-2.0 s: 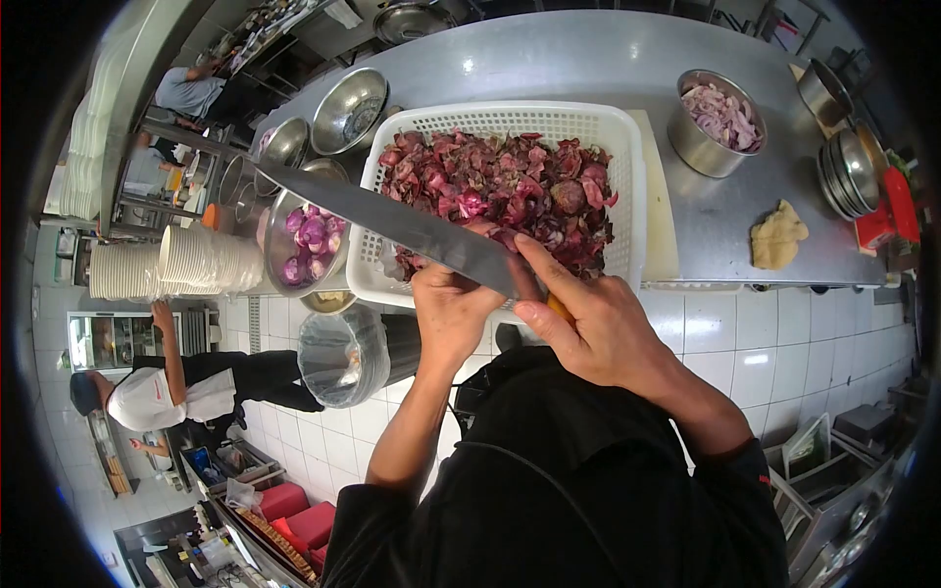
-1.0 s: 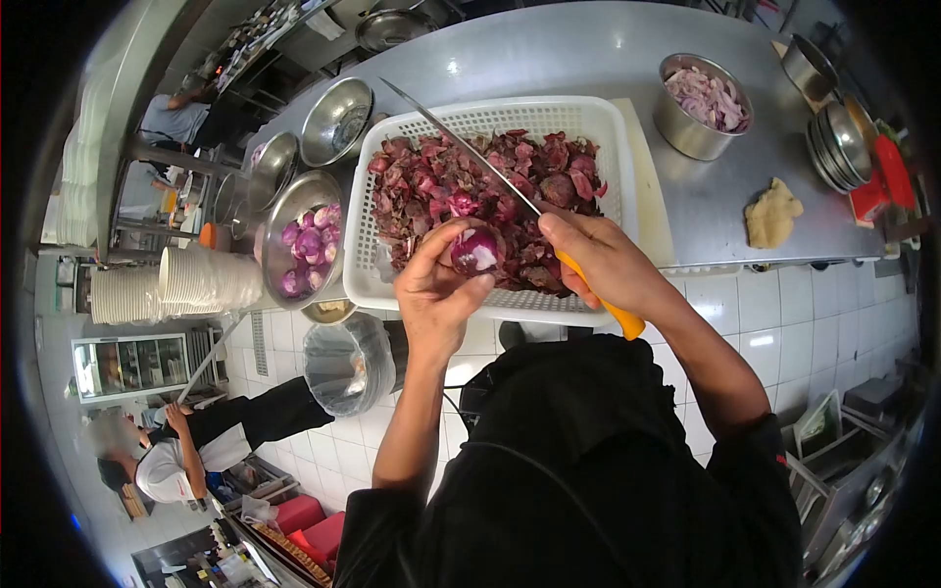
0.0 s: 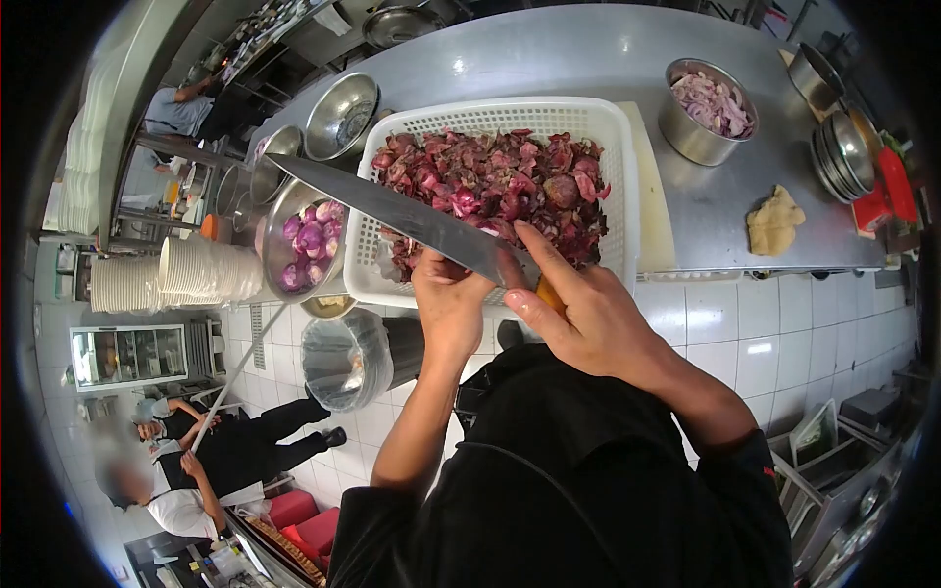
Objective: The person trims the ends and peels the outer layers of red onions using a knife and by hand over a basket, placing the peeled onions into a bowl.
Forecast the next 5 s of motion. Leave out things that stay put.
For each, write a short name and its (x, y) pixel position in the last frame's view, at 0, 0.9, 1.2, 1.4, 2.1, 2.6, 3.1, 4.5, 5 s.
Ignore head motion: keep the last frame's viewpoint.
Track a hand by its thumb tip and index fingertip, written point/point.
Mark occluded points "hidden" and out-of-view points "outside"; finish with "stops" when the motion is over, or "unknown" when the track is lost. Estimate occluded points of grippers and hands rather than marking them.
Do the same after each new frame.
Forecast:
large knife with yellow handle: (448, 237) (519, 187) (528, 189) (518, 188) (570, 167) (636, 170) (689, 188) (561, 250) (528, 230)
small red onion: (479, 247) (481, 262) (479, 243) (470, 234) (308, 236) hidden hidden hidden hidden
larger red onion: (560, 190) (560, 190) (560, 190) (560, 190) (560, 190) (560, 190) (561, 174) (466, 209) (466, 215)
left hand: (500, 260)/(483, 239) (493, 284)/(468, 242) (476, 263)/(467, 214) (461, 255)/(459, 208) (314, 237)/(301, 229) (470, 181)/(471, 156) (566, 209)/(572, 183) (480, 197)/(475, 176) (493, 215)/(483, 186)
right hand: (517, 302)/(528, 225) (555, 226)/(564, 284) (558, 221)/(555, 202) (556, 233)/(559, 208) (605, 236)/(602, 221) (651, 238)/(652, 216) (692, 255)/(693, 233) (610, 313)/(619, 266) (567, 285)/(589, 230)

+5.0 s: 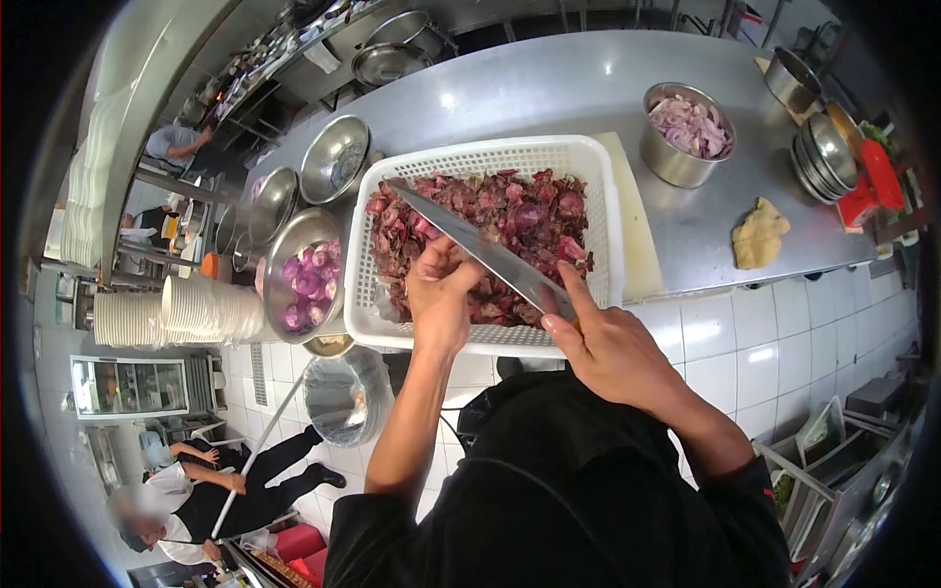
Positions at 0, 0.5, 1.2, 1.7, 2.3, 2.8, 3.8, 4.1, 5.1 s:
large knife with yellow handle: (515, 273) (525, 240) (505, 238) (511, 231) (520, 222) (513, 224) (507, 286) (492, 273) (461, 231)
larger red onion: (457, 260) (485, 262) (486, 265) (490, 263) (478, 266) (475, 269) (463, 269) (463, 274) (475, 278)
left hand: (482, 260)/(472, 232) (484, 276)/(471, 233) (491, 274)/(478, 241) (479, 278)/(475, 245) (470, 271)/(466, 243) (473, 271)/(466, 243) (470, 260)/(465, 244) (475, 267)/(466, 247) (490, 293)/(461, 249)
right hand: (553, 322)/(572, 268) (555, 254)/(560, 315) (544, 258)/(542, 311) (541, 248)/(548, 303) (545, 250)/(530, 248) (543, 263)/(526, 248) (554, 340)/(567, 296) (535, 330)/(554, 284) (490, 270)/(517, 267)

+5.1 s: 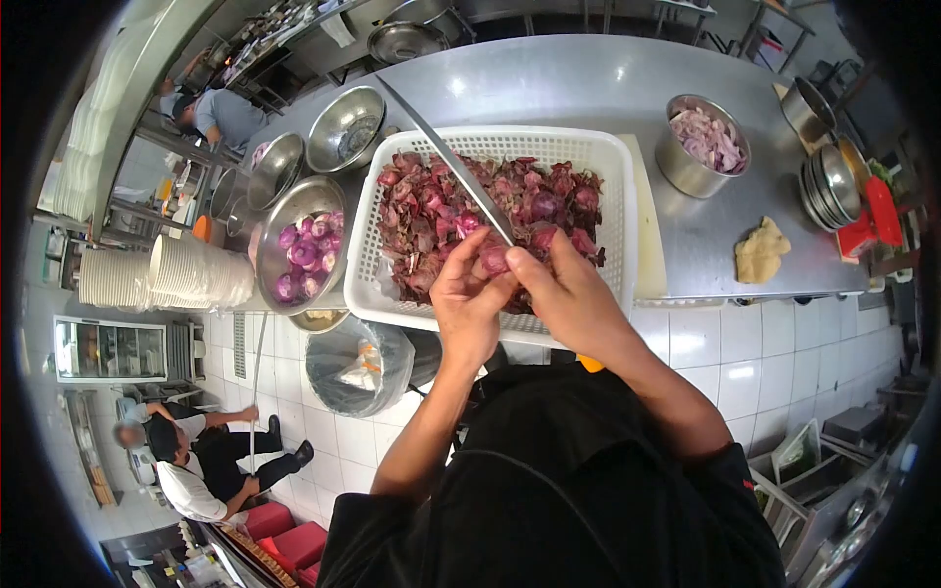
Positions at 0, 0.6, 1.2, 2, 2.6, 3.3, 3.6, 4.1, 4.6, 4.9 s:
large knife with yellow handle: (488, 209) (512, 213) (520, 217) (524, 217) (555, 222) (525, 201) (485, 214) (475, 230) (535, 213) (547, 211)
larger red onion: (494, 259) (502, 258) (496, 268) (486, 266) (468, 247) (514, 256) (502, 252) (504, 255) (498, 267) (479, 255)
left hand: (509, 275)/(483, 227) (492, 270)/(488, 231) (478, 280)/(481, 238) (476, 273)/(473, 239) (461, 256)/(447, 221) (508, 263)/(497, 231) (500, 258)/(487, 239) (501, 260)/(489, 240) (484, 274)/(482, 246) (463, 259)/(469, 226)
right hand: (517, 251)/(537, 252) (548, 248)/(550, 279) (553, 243)/(557, 276) (553, 238)/(551, 268) (581, 225)/(563, 272) (563, 245)/(548, 292) (538, 295)/(543, 245) (530, 307)/(543, 247) (568, 251)/(560, 292) (575, 242)/(567, 275)

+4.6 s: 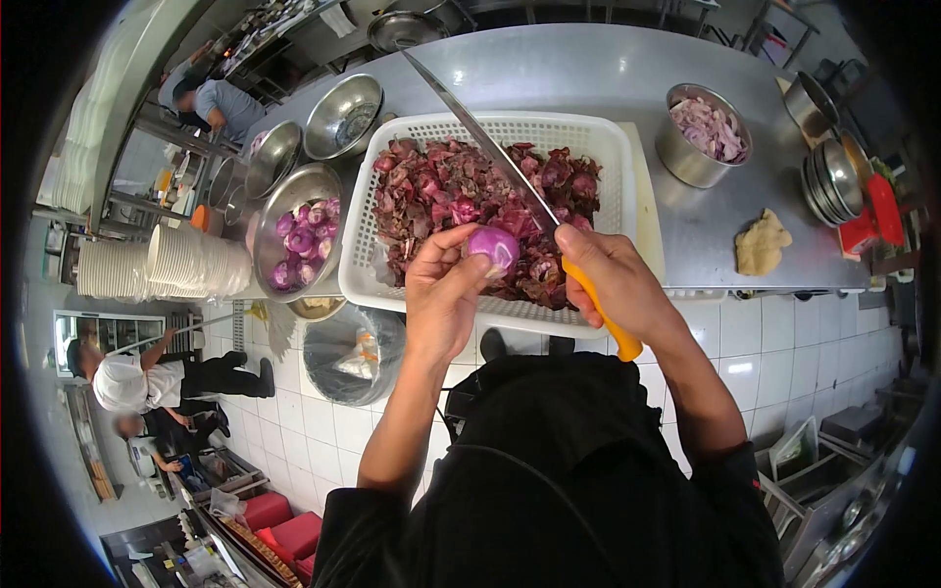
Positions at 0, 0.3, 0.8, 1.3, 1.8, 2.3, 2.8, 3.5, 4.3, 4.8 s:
large knife with yellow handle: (529, 196) (542, 194) (474, 201) (451, 210) (536, 200) (514, 201) (451, 220) (543, 206) (451, 227) (464, 215)
larger red onion: (491, 250) (473, 239) (481, 236) (484, 238) (484, 257) (479, 239) (486, 239) (483, 246) (487, 243) (489, 255)
left hand: (476, 257)/(475, 229) (456, 242)/(463, 209) (493, 246)/(471, 219) (495, 253)/(476, 219) (486, 281)/(466, 219) (488, 260)/(470, 215) (500, 259)/(488, 229) (490, 277)/(468, 216) (507, 262)/(493, 240) (501, 273)/(481, 233)
right hand: (563, 234)/(555, 276) (570, 225)/(563, 259) (531, 277)/(539, 226) (514, 287)/(522, 226) (564, 229)/(553, 256) (548, 255)/(557, 224) (516, 300)/(530, 233) (567, 223)/(555, 246) (522, 306)/(533, 242) (530, 284)/(523, 250)

